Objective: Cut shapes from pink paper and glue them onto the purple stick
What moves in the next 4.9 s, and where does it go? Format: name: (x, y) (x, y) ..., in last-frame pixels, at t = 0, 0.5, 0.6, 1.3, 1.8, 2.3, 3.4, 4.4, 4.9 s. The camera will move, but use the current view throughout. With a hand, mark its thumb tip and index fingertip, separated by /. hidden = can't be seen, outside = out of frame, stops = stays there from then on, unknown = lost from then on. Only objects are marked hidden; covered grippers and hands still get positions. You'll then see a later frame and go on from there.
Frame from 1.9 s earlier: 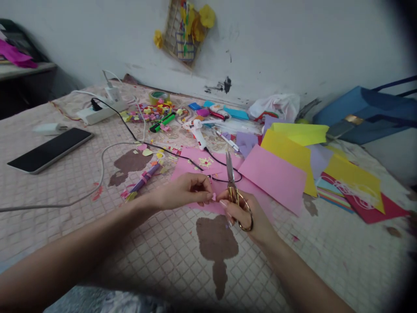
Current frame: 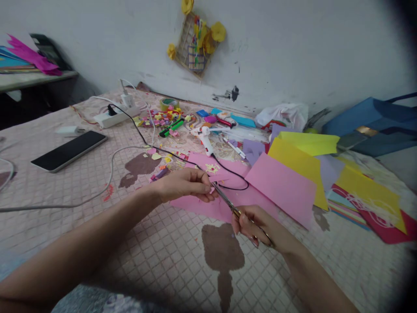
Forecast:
gold-handled scissors: (236, 211) (237, 212) (237, 212) (237, 212) (249, 187) (245, 191) stops
small pink paper cutout: (212, 189) (212, 189) (212, 189) (212, 188) (195, 167) (204, 192) (212, 203) stops
left hand: (214, 191)/(209, 192) (213, 191)/(209, 192) (214, 191)/(209, 191) (213, 191)/(208, 190) (195, 166)/(191, 168) (207, 192)/(203, 196) (213, 203)/(210, 207) stops
right hand: (237, 215)/(237, 234) (236, 217)/(237, 234) (236, 216)/(238, 234) (235, 215)/(239, 232) (249, 198)/(253, 198) (240, 193)/(237, 192) (215, 203)/(215, 206) stops

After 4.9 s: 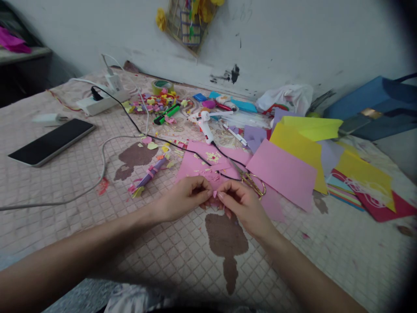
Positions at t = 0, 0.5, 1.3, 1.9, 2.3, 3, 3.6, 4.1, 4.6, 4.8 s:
left hand: (217, 193)/(213, 199) (218, 196)/(214, 200) (211, 194)/(208, 199) (192, 174)/(193, 174) (193, 173)/(194, 177) (192, 171)/(193, 176) (202, 177)/(204, 181) (193, 174)/(197, 174) stops

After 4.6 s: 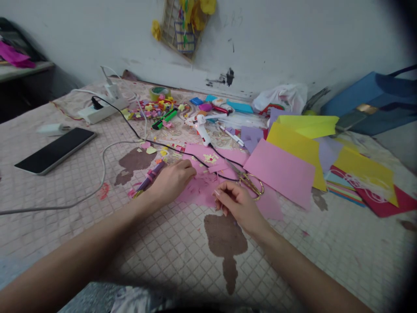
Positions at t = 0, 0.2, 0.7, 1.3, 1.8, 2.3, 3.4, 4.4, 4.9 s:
left hand: (194, 175)/(196, 178) (192, 175)/(195, 178) (194, 175)/(197, 177) (194, 173)/(197, 175) (212, 189)/(211, 192) (214, 190)/(211, 197) (210, 190)/(209, 192) stops

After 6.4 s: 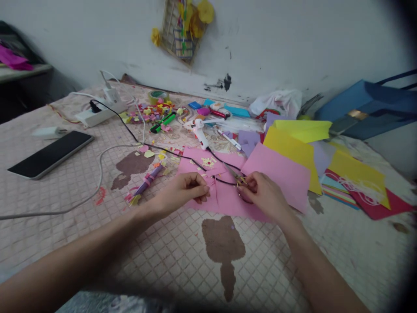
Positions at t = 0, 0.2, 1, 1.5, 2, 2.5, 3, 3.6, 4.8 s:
gold-handled scissors: (240, 179) (241, 180) (223, 197) (219, 199) (220, 198) (220, 198) (239, 181) (242, 179) (242, 179)
small pink paper cutout: (209, 192) (210, 175) (205, 171) (204, 170) (204, 171) (204, 171) (208, 179) (217, 195) (219, 199)
left hand: (212, 190)/(206, 193) (210, 171)/(205, 174) (204, 171)/(201, 174) (203, 171)/(200, 176) (204, 172)/(200, 176) (204, 172)/(201, 176) (207, 179)/(205, 183) (215, 195)/(216, 197) (217, 198)/(217, 201)
right hand: (242, 186)/(248, 185) (242, 184)/(249, 187) (219, 202)/(226, 214) (215, 203)/(223, 217) (214, 203)/(223, 217) (215, 202)/(224, 217) (235, 187)/(240, 192) (228, 194)/(222, 196) (226, 201)/(223, 203)

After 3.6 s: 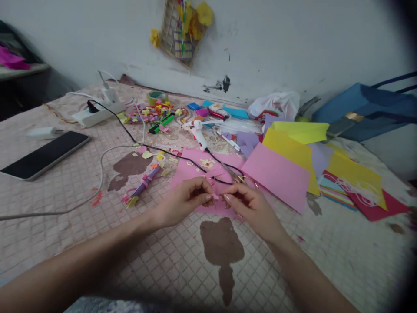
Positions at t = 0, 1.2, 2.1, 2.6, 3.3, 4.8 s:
small pink paper cutout: (216, 197) (218, 201) (215, 198) (215, 199) (201, 181) hidden
left hand: (214, 197)/(214, 199) (216, 200)/(216, 202) (218, 200)/(215, 196) (215, 200)/(215, 195) (200, 184)/(200, 180) (126, 146)/(131, 151)
right hand: (226, 196)/(221, 197) (225, 202)/(222, 205) (220, 200)/(221, 204) (218, 200)/(220, 206) (222, 198)/(222, 204) (235, 156)/(231, 158)

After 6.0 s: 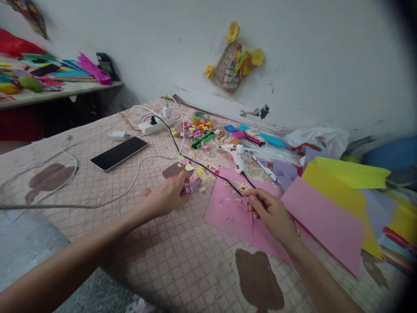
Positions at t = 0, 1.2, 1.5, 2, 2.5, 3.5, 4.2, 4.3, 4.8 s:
decorated purple stick: (191, 188) (192, 202) (188, 208) (188, 200) (188, 201) (189, 203) (191, 199) stops
left hand: (190, 193)/(189, 185) (199, 198)/(195, 192) (198, 201)/(194, 196) (195, 198)/(196, 187) unknown
right hand: (250, 197)/(244, 196) (206, 180)/(207, 180) (205, 184)/(208, 187) (207, 180)/(203, 181) (209, 177)/(200, 173) (236, 187)/(231, 189) (245, 160)/(246, 159) (241, 159)/(242, 157) (233, 157)/(237, 160)

